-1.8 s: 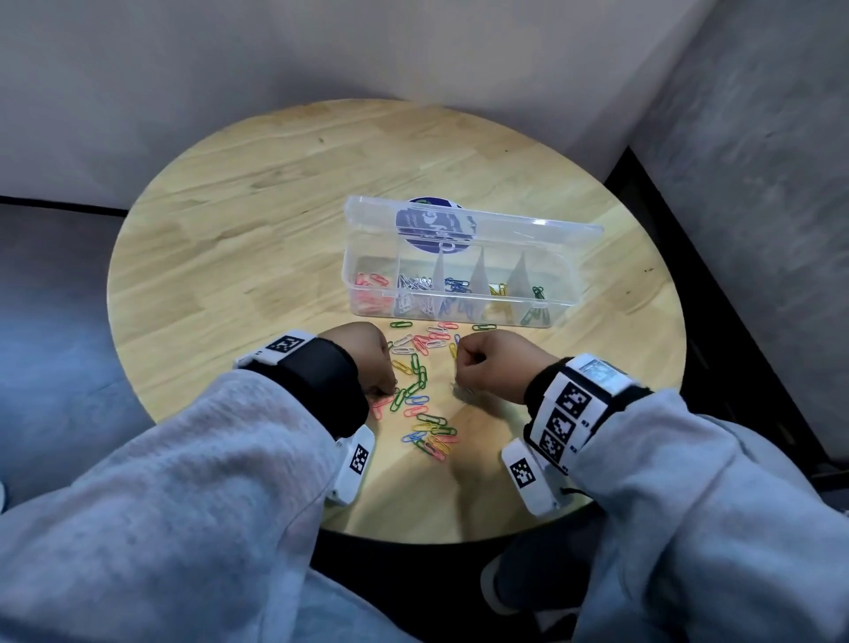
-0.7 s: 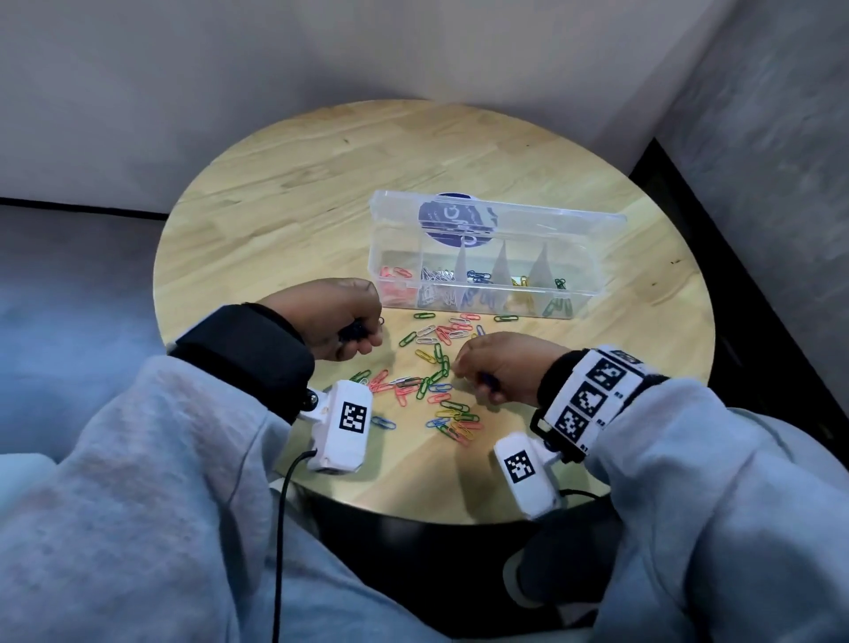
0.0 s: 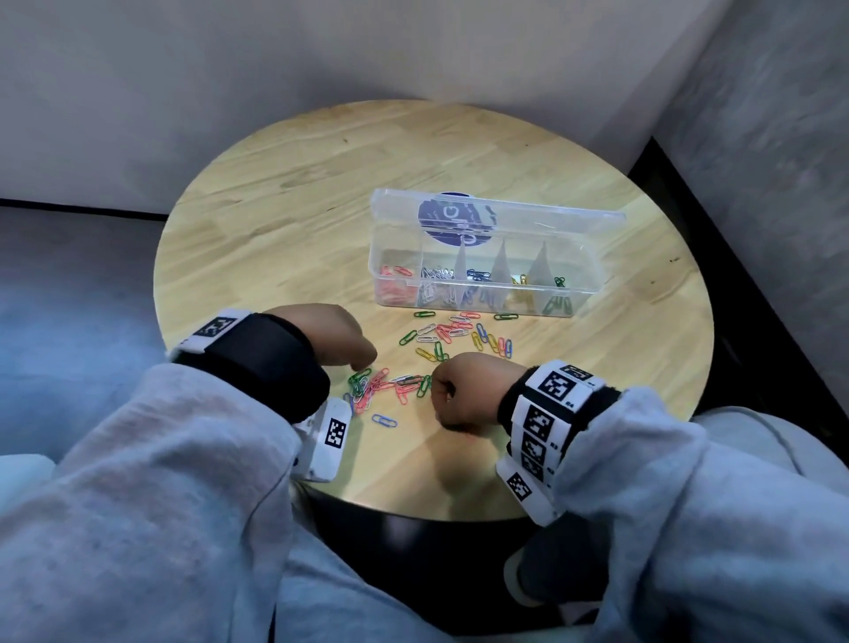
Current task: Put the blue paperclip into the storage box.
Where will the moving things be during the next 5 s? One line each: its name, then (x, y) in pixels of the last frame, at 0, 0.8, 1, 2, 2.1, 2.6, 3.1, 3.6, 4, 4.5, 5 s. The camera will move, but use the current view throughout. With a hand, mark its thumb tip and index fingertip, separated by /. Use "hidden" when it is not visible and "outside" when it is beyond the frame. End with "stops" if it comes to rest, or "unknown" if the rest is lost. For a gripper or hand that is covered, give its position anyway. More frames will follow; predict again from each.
bunch of blue paperclips: hidden hidden hidden (381, 293) (381, 288) (390, 309) hidden hidden hidden hidden (412, 301)
bunch of blue paperclips: hidden hidden hidden (513, 339) (513, 339) (539, 341) hidden hidden hidden (563, 341) (558, 324)
left hand: (362, 361)/(350, 365) (353, 412)/(329, 399) (344, 404)/(337, 398) (395, 281)/(413, 271) (390, 279)/(415, 272) (412, 274)/(402, 290) (441, 360)/(448, 358) (443, 380)/(452, 374) (443, 392)/(444, 388) (455, 331)/(448, 327) (430, 287)/(446, 280)
right hand: (450, 407)/(440, 410) (413, 397)/(413, 391) (384, 419)/(390, 402) (494, 328)/(481, 310) (503, 328)/(488, 317) (516, 312)/(521, 326) (486, 330)/(487, 332) (479, 350)/(487, 345) (486, 356)/(485, 355) (545, 332)/(552, 324) (522, 345)/(531, 337)

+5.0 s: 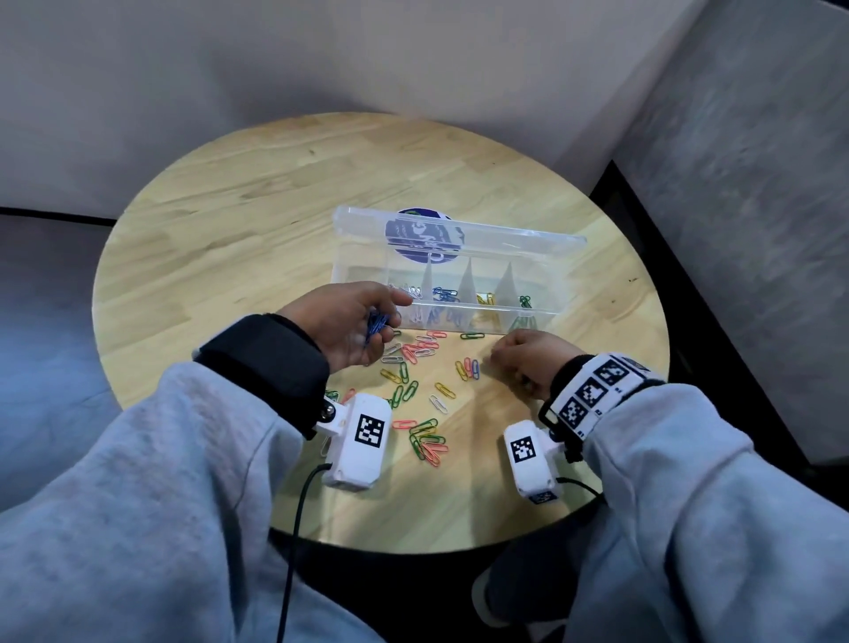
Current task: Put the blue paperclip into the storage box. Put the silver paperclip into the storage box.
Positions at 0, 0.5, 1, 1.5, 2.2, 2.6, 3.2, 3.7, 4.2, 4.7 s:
bunch of blue paperclips: (375, 323) (378, 318) (406, 289) (457, 260) hidden hidden hidden hidden hidden hidden
bunch of blue paperclips: (523, 346) (516, 329) (510, 310) (486, 275) hidden hidden hidden hidden hidden hidden
bunch of silver paperclips: hidden hidden hidden hidden hidden hidden hidden (467, 364) (474, 370) (481, 376)
left hand: (394, 309)/(410, 302) (387, 289)/(413, 295) (390, 282)/(428, 266) (449, 242)/(467, 242) (400, 333)/(404, 334) (391, 356)/(393, 342) (402, 360)/(403, 352) (397, 361)/(384, 361) (395, 369)/(379, 373) (349, 328)/(356, 328)
right hand: (488, 365)/(496, 358) (481, 381)/(488, 382) (495, 305)/(479, 295) (498, 281)/(485, 261) (482, 342)/(475, 346) (445, 347)/(418, 325) (446, 372)/(446, 371) (455, 353)/(458, 352) (437, 377)/(435, 374) (467, 368)/(467, 368)

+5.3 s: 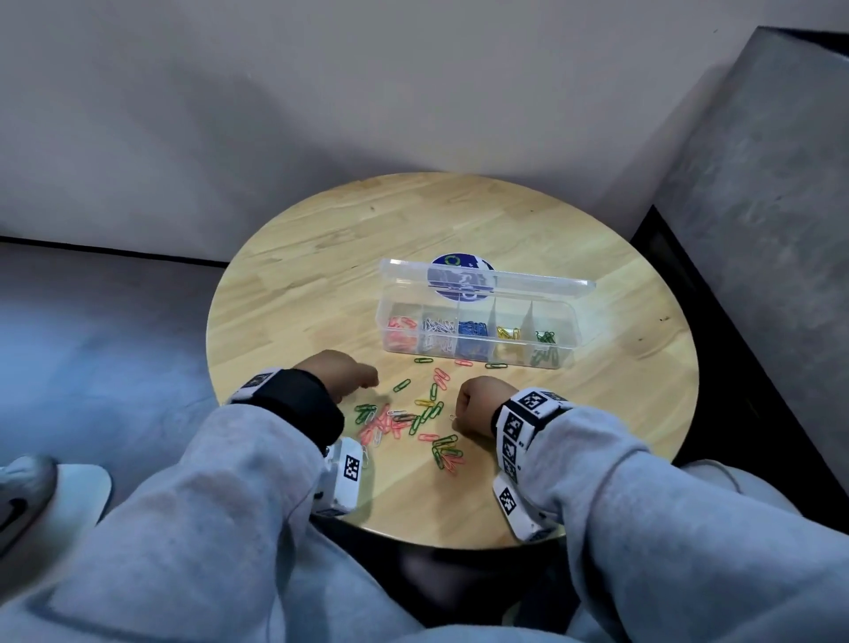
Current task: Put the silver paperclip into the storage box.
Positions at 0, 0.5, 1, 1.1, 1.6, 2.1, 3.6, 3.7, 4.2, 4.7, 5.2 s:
bunch of silver paperclips: hidden hidden hidden hidden hidden hidden (325, 381) (325, 381) (352, 373) (404, 313) hidden
bunch of silver paperclips: hidden hidden hidden hidden hidden (449, 415) hidden hidden (452, 405) (464, 318) hidden
left hand: (374, 380)/(362, 388) (363, 422)/(369, 408) (365, 422)/(372, 409) (366, 419)/(373, 410) (369, 421)/(365, 414) (371, 411)/(365, 411) (347, 363)/(347, 361) (349, 363)/(349, 360) (357, 329)/(370, 347) (401, 265)/(423, 292) (435, 259)/(451, 275)
right hand: (458, 419)/(464, 419) (448, 408)/(449, 404) (411, 391)/(417, 393) (402, 404)/(407, 400) (407, 422)/(418, 418) (433, 417)/(437, 403) (386, 446)/(388, 437) (391, 443)/(395, 441) (428, 400)/(434, 390) (470, 323)/(458, 308) (477, 313)/(459, 297)

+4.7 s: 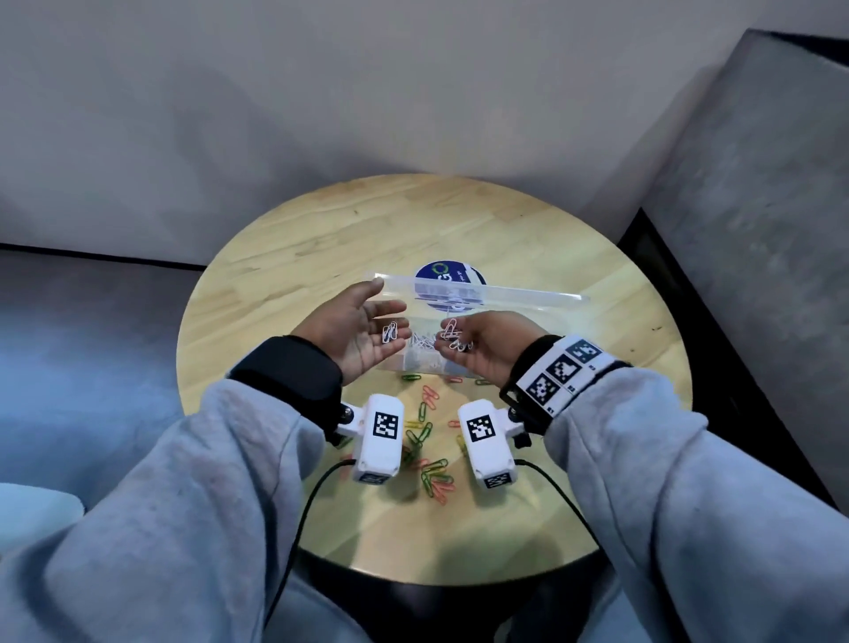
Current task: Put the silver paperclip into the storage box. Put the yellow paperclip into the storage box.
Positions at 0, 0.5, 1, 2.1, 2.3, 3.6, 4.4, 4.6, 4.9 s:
left hand: (385, 281)/(409, 309) (423, 274)/(439, 291) (342, 390)/(353, 389) (368, 420)/(377, 415) (399, 417)/(414, 413) (433, 470)/(441, 460) (416, 441)/(415, 441) (412, 433)/(410, 431) (405, 430)/(418, 425)
right hand: (460, 340)/(447, 325) (467, 330)/(448, 313) (464, 393)/(455, 389) (476, 431)/(475, 439) (461, 446)/(469, 435) (455, 494)/(464, 487) (478, 456)/(467, 463) (476, 467)/(463, 464) (460, 466)/(457, 464)

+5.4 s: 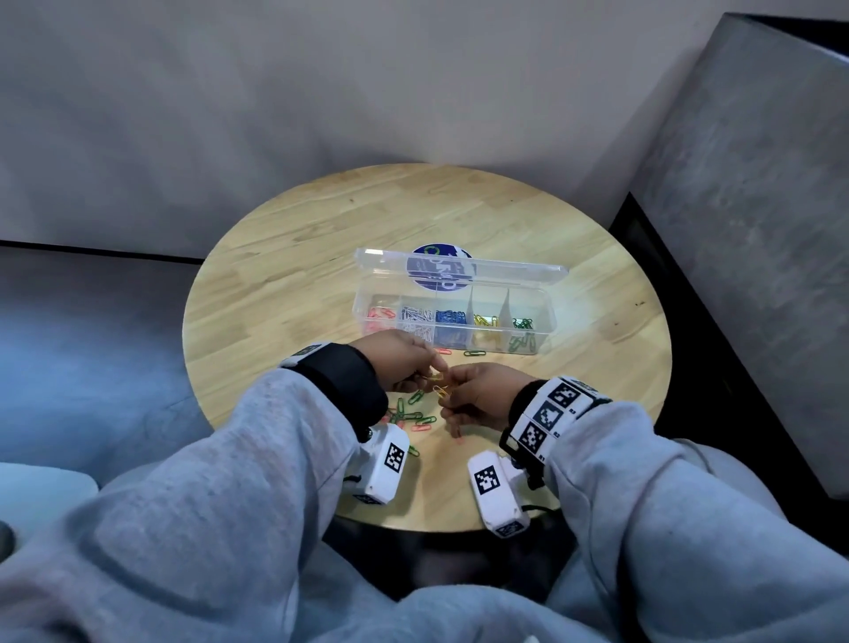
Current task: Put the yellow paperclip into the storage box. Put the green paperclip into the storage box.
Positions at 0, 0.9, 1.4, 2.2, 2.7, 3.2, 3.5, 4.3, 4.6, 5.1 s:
bunch of yellow paperclips: (439, 386) (492, 324) (483, 319) hidden hidden hidden hidden hidden hidden hidden
left hand: (425, 360)/(443, 369) (362, 347)/(364, 353) (330, 410)/(326, 409) (335, 413)/(331, 413) (353, 372)/(360, 360) (360, 344)/(367, 343) (381, 350)/(382, 352) (391, 416)/(396, 408) (388, 405)/(391, 402) (381, 386)/(376, 384)
right hand: (446, 405)/(434, 390) (495, 323)/(488, 316) (492, 310)/(484, 302) (417, 407)/(407, 391) (420, 409)/(409, 411) (446, 395)/(430, 395) (473, 389)/(461, 378) (429, 429)/(440, 426) (454, 420)/(456, 424) (464, 381)/(451, 383)

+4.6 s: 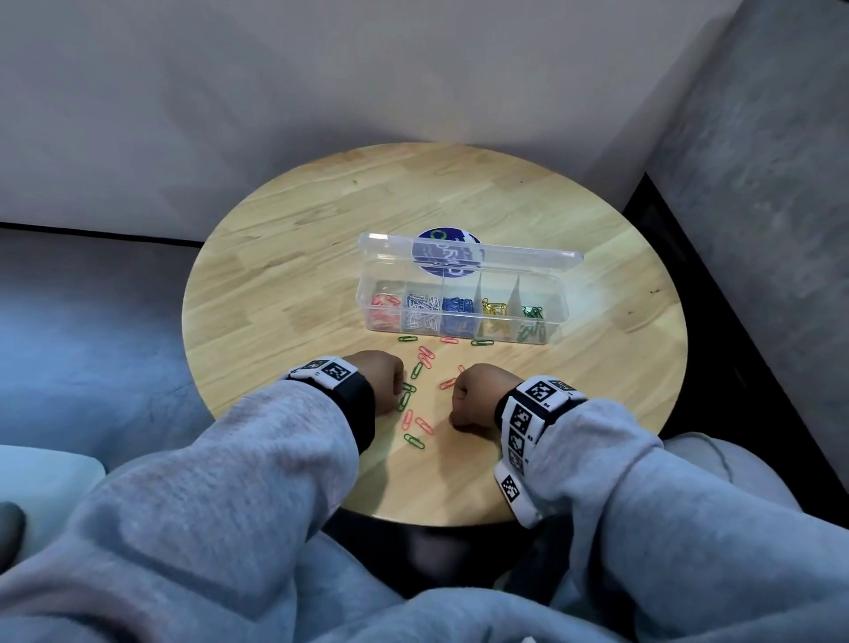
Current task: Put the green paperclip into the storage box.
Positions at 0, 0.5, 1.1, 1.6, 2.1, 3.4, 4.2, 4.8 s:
left hand: (393, 395)/(396, 393) (385, 376)/(380, 374) (364, 334)/(357, 338) (379, 367)/(383, 361) (385, 381)/(383, 384) (394, 358)/(406, 368) (400, 397)/(393, 401) (365, 339)/(363, 341)
right hand: (461, 412)/(463, 416) (471, 372)/(458, 374) (411, 385)/(419, 364) (413, 380)/(415, 373) (432, 381)/(432, 388) (498, 362)/(477, 339) (490, 382)/(491, 379) (418, 349)/(412, 344)

